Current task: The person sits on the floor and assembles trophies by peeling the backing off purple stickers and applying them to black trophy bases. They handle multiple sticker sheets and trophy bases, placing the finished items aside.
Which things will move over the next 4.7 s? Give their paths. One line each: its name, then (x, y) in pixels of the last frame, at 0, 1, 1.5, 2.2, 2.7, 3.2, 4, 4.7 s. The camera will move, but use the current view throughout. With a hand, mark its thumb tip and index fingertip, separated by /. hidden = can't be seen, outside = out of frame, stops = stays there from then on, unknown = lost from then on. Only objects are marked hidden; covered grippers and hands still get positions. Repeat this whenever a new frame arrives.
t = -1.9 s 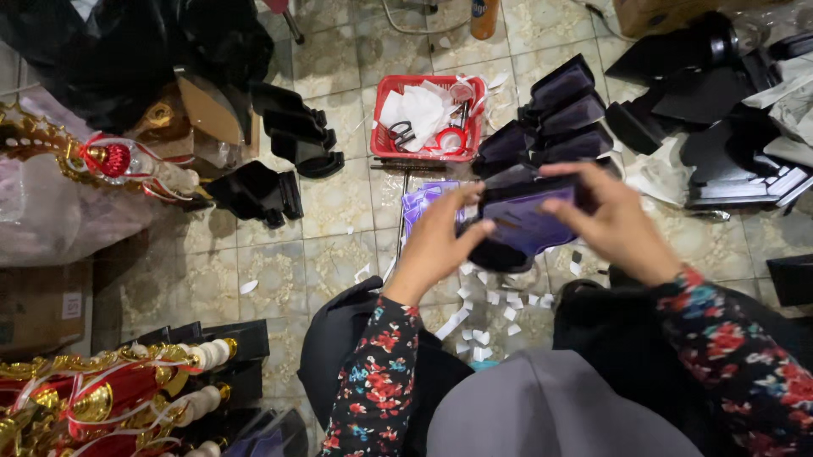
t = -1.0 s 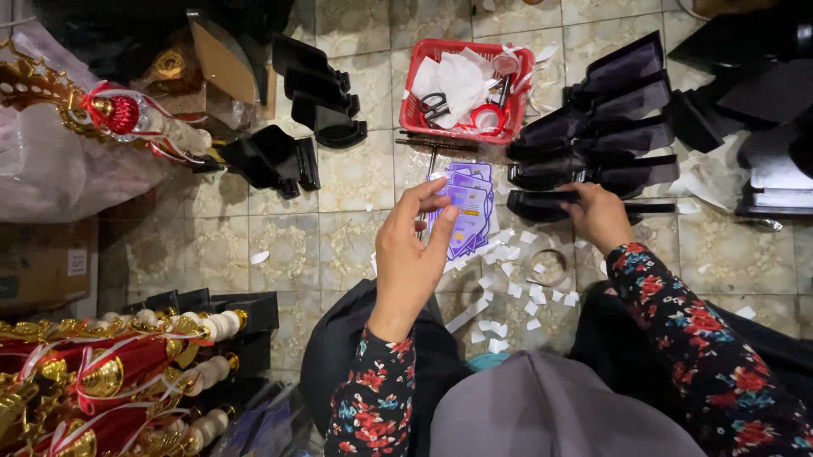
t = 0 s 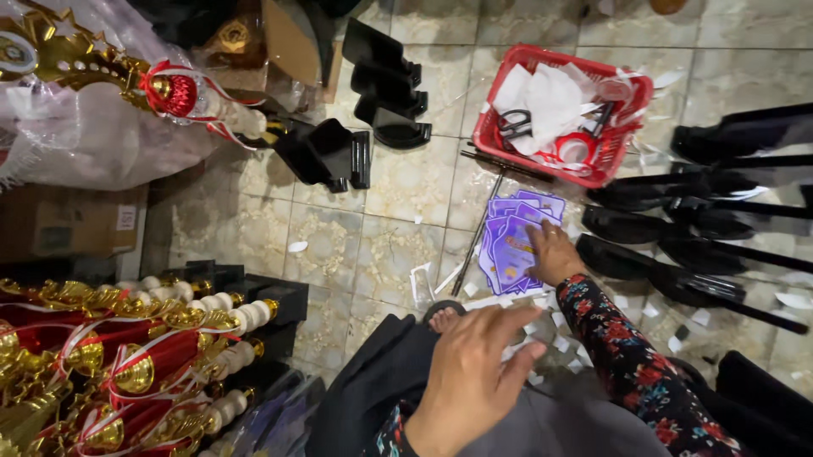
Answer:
purple sticker with white back: (514, 249) (529, 252) outside outside outside outside outside outside
left hand: (538, 345)/(536, 310) (572, 359)/(572, 324) (582, 324)/(571, 308) (642, 354)/(622, 329) (648, 346)/(628, 319) (639, 332)/(621, 314) (595, 305)/(611, 316) (593, 297)/(603, 300)
right hand: (529, 275)/(528, 227) (540, 268)/(547, 268) (635, 402)/(631, 391) (650, 435)/(647, 431) (672, 434)/(694, 427) (648, 406)/(664, 404) (632, 394)/(644, 381) (641, 431)/(651, 431)

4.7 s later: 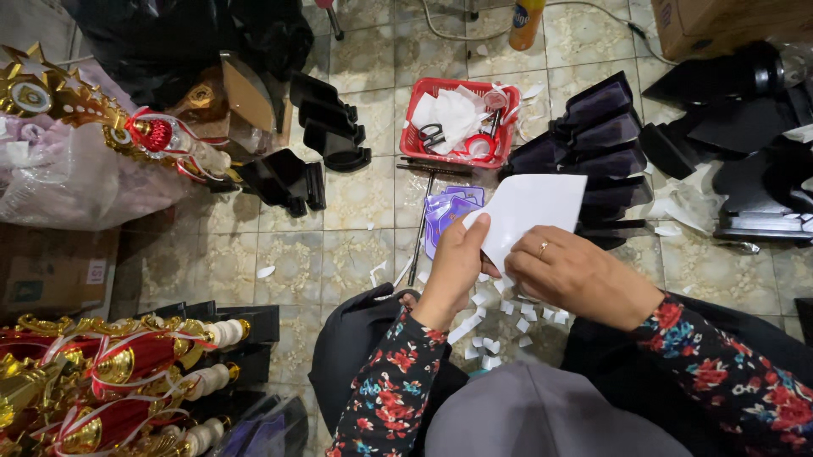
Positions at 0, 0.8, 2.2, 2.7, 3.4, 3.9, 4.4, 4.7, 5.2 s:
purple sticker with white back: (531, 213) (469, 165) (521, 231) (494, 217) (526, 187) (519, 187) (520, 180) (521, 181) (519, 187)
left hand: (485, 215)/(497, 222) (457, 197)/(442, 190) (496, 220)/(497, 210) (477, 209)/(478, 204) (506, 221)/(506, 209) (507, 224)/(503, 210) (509, 222)/(503, 213) (508, 227)/(501, 220) (514, 229)/(507, 222)
right hand: (511, 268)/(519, 269) (550, 228)/(548, 223) (556, 194)/(563, 195) (516, 239)/(524, 240) (515, 227)/(528, 217) (512, 230)/(526, 222) (520, 211)/(526, 208) (518, 212)/(527, 215) (531, 220)/(536, 220)

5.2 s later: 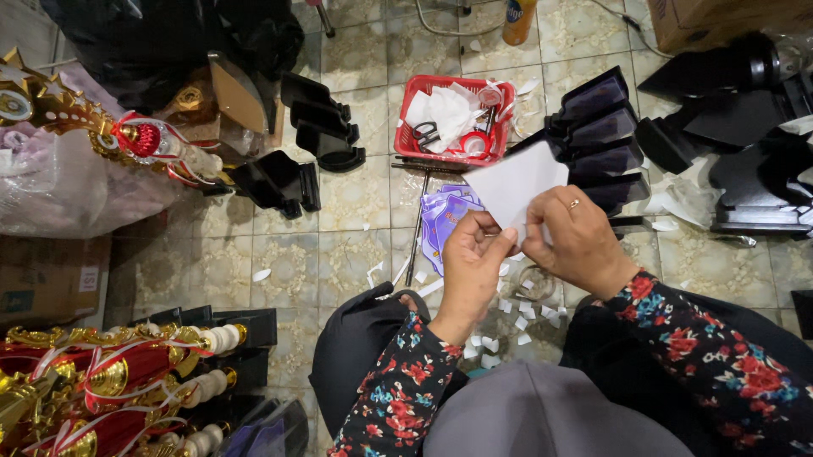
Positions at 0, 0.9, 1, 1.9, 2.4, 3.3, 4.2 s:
purple sticker with white back: (514, 187) (523, 191) (523, 185) (455, 170) (458, 173) (468, 172) (471, 183)
left hand: (511, 230)/(503, 222) (498, 231)/(496, 203) (502, 235)/(499, 203) (397, 192)/(400, 189) (403, 193)/(406, 190) (487, 206)/(486, 213) (495, 216)/(493, 208)
right hand: (527, 221)/(533, 221) (514, 224)/(536, 202) (507, 226)/(517, 209) (533, 214)/(548, 213) (558, 187)/(548, 230) (518, 217)/(532, 204) (510, 224)/(521, 203)

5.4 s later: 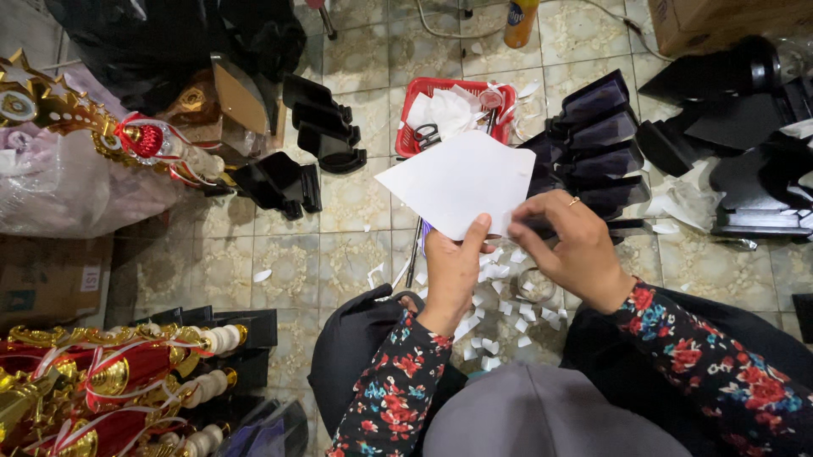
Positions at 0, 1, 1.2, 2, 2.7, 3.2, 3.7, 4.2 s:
purple sticker with white back: (462, 183) (458, 179) (432, 169) (528, 250) (538, 175) (564, 152) (540, 166) (551, 156)
left hand: (486, 213)/(485, 214) (466, 206)/(464, 214) (443, 192)/(441, 199) (518, 231)/(512, 208) (499, 220)/(497, 212) (498, 215)/(495, 209) (499, 222)/(497, 217) (490, 215)/(490, 205)
right hand: (509, 226)/(517, 221) (504, 236)/(506, 231) (520, 246)/(529, 246) (529, 214)/(525, 209) (508, 225)/(522, 213) (512, 212)/(522, 205) (512, 210)/(519, 216) (520, 212)/(524, 213)

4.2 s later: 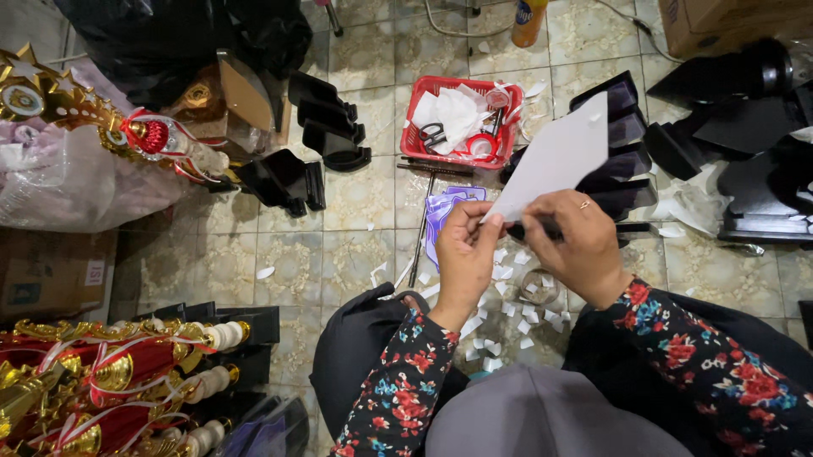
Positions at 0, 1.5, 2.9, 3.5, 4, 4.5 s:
purple sticker with white back: (559, 159) (540, 173) (478, 158) (507, 259) (523, 216) (524, 208)
left hand: (497, 217)/(496, 207) (504, 226)/(509, 223) (447, 202)/(439, 191) (488, 218)/(473, 217) (472, 211)/(471, 191) (483, 215)/(481, 204)
right hand: (527, 215)/(531, 216) (518, 218)/(526, 224) (508, 260)/(508, 252) (536, 219)/(523, 220) (564, 194)/(557, 184) (554, 195)/(561, 185)

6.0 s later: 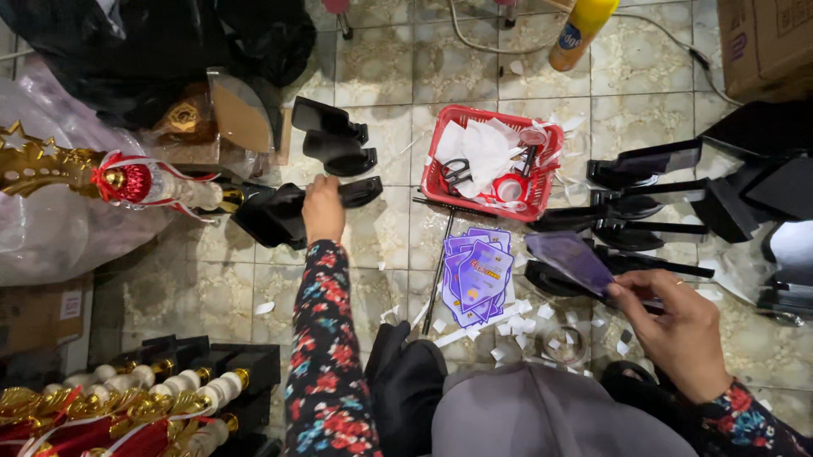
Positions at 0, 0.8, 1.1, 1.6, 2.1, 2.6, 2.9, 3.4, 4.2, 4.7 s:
purple sticker with white back: (572, 261) (539, 337) (604, 278) (667, 266) (656, 288) (665, 280) (657, 280) (651, 283) (645, 284) (643, 287)
black trophy base: (349, 194) outside (629, 409) (668, 406) (674, 386) (678, 380) (672, 383) (677, 390) (674, 384) (672, 386)
left hand: (328, 194)/(336, 187) (595, 280)/(589, 274) (526, 272)/(551, 270) (573, 336)/(586, 312) (570, 336)/(586, 325) (571, 335)/(586, 318) (569, 336)/(586, 321) (573, 345)/(589, 322) (582, 351)/(582, 331) (585, 353)/(584, 331)
right hand: (614, 290)/(618, 285) (594, 347)/(600, 343) (666, 308)/(661, 305) (753, 292)/(736, 304) (741, 311)/(719, 309) (741, 299)/(727, 303) (731, 295)/(722, 296) (721, 295)/(725, 303) (718, 296)/(716, 304) (715, 294)/(723, 311)

